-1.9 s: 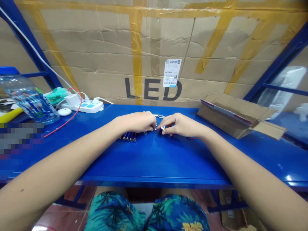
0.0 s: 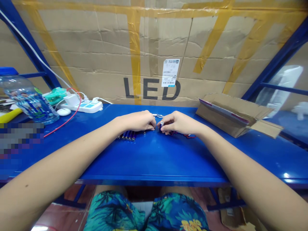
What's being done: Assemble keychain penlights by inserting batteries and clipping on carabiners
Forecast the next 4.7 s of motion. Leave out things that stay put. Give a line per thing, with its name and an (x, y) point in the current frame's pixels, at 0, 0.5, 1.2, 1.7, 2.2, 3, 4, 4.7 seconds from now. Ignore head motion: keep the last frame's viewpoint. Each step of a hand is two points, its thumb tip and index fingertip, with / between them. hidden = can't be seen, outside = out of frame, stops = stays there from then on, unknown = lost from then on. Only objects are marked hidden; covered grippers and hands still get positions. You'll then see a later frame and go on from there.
purple penlight: (161, 126) (161, 126) (159, 127) (154, 126) (141, 102) (157, 113) (157, 118) (158, 119)
silver penlight end cap: (144, 132) (144, 132) (144, 132) (144, 132) (142, 134) (160, 113) (161, 118) (161, 119)
silver button battery: (154, 129) (156, 126) (160, 121) hidden hidden hidden hidden hidden
left hand: (153, 128)/(155, 132) (151, 129)/(152, 131) (160, 122)/(163, 125) (154, 122)/(154, 123) (140, 92)/(140, 92) (160, 110)/(160, 111) (157, 115)/(157, 121) (158, 117)/(156, 126)
right hand: (162, 131)/(162, 132) (162, 130)/(163, 133) (159, 129)/(158, 130) (155, 127)/(153, 126) (142, 133)/(145, 135) (159, 114)/(162, 115) (161, 119)/(163, 125) (163, 120)/(167, 126)

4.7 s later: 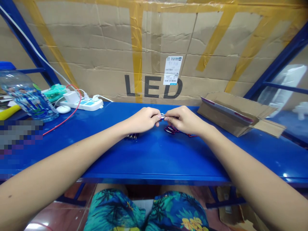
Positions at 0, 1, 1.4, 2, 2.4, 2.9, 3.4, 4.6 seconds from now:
purple penlight: (160, 117) (160, 119) (163, 116) (156, 109) (158, 115) (156, 112) (158, 115) (156, 104)
purple carabiner: (168, 130) (168, 130) (168, 130) (164, 134) (169, 120) (167, 115) (166, 115) (171, 107)
silver penlight end cap: (163, 117) (166, 120) (167, 117) (165, 116) (164, 115) (162, 112) (163, 114) (165, 105)
left hand: (161, 116)/(159, 124) (164, 120)/(163, 122) (164, 117)/(162, 120) (157, 111)/(158, 109) (165, 119)/(165, 119) (163, 115)/(158, 117) (165, 118)/(160, 120) (151, 104)/(153, 103)
right hand: (166, 119)/(170, 125) (164, 121)/(173, 127) (165, 114)/(170, 122) (169, 137)/(169, 139) (168, 118)/(170, 120) (164, 112)/(170, 113) (166, 116)/(171, 115) (170, 103)/(172, 108)

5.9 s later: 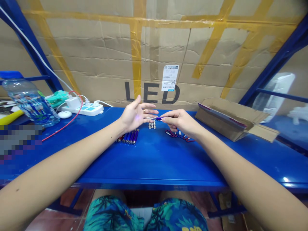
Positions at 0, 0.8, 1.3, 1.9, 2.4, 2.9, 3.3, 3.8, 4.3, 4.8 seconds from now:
purple penlight: (160, 119) (160, 119) (159, 119) (159, 119) (164, 115) (166, 115) (165, 116) (160, 115) (152, 108) (152, 108)
left hand: (143, 95)/(159, 109) (146, 97)/(161, 111) (145, 96)/(159, 110) (143, 95)/(158, 108) (143, 95)/(156, 108) (142, 95)/(156, 106) (144, 96)/(157, 108) (160, 111)/(158, 114) (150, 109)/(149, 109) (150, 108)/(148, 109)
right hand: (161, 120)/(159, 122) (161, 120)/(158, 121) (161, 121)/(159, 122) (161, 120)/(160, 124) (164, 118)/(163, 120) (167, 115)/(166, 119) (166, 116)/(165, 120) (162, 116)/(160, 119) (162, 110)/(158, 113) (164, 110)/(158, 111)

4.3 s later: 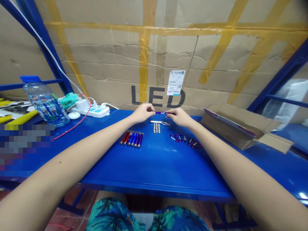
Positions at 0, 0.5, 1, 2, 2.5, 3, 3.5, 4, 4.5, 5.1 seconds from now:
purple penlight: (158, 113) (158, 113) (158, 114) (156, 121) stops
purple penlight: (141, 140) (141, 140) (141, 140) (141, 140) (141, 140) (141, 140) (141, 140) (148, 140) (176, 127) (172, 126)
purple carabiner: (168, 114) (167, 113) (168, 115) (164, 122) stops
silver penlight end cap: (164, 113) (162, 113) (162, 115) (160, 121) (161, 121) (160, 121) (160, 121) (160, 121) hidden hidden
left hand: (156, 113)/(154, 114) (155, 113)/(153, 114) (156, 113)/(153, 115) (151, 118)/(155, 120) (154, 121)/(156, 120) (152, 117)/(154, 117) (142, 131)/(144, 133) (146, 135)/(146, 136) (157, 131)/(160, 134) (156, 133)/(160, 137)
right hand: (167, 115)/(163, 117) (169, 115)/(163, 115) (171, 118)/(163, 117) (171, 123)/(159, 121) (168, 122)/(160, 120) (168, 120)/(162, 119) (146, 141)/(136, 140) (151, 146)/(152, 148) (179, 131)/(177, 124) (173, 128)/(170, 120)

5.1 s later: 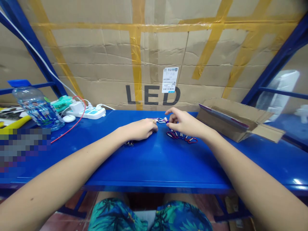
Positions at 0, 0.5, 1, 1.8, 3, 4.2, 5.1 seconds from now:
purple penlight: (167, 123) (164, 128) (162, 130) (163, 132) (163, 131) (162, 131) (160, 132)
silver button battery: hidden (156, 132) (156, 132) (156, 132) hidden (161, 124) hidden
left hand: (153, 131)/(157, 135) (150, 132)/(148, 135) (150, 131)/(150, 132) (155, 127)/(158, 130) (162, 130)/(163, 133) (159, 124)/(159, 125) (162, 130)/(161, 128)
right hand: (169, 124)/(165, 117) (164, 133)/(164, 131) (164, 134)/(162, 134) (164, 137)/(161, 135) (164, 135)/(164, 134) (164, 135)/(164, 133) (160, 132)/(161, 135)

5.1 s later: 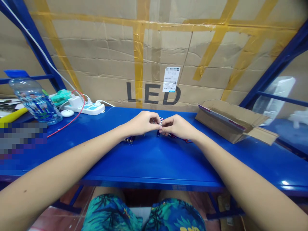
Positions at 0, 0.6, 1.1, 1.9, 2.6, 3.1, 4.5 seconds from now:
purple penlight: (159, 130) (148, 106) (159, 118) (159, 122) (159, 121) (161, 122) (161, 124)
silver penlight end cap: hidden (143, 135) (163, 116) (162, 122) (162, 122) (164, 122) (164, 125)
left hand: (161, 128)/(160, 127) (150, 101)/(152, 100) (162, 119)/(162, 118) (160, 122)/(160, 124) (161, 121)/(160, 127) (162, 124)/(161, 126) (163, 126)/(161, 129)
right hand: (159, 130)/(160, 133) (145, 135)/(142, 138) (163, 116)/(163, 117) (162, 123)/(167, 130) (163, 123)/(169, 130) (163, 123)/(168, 128) (164, 125)/(172, 130)

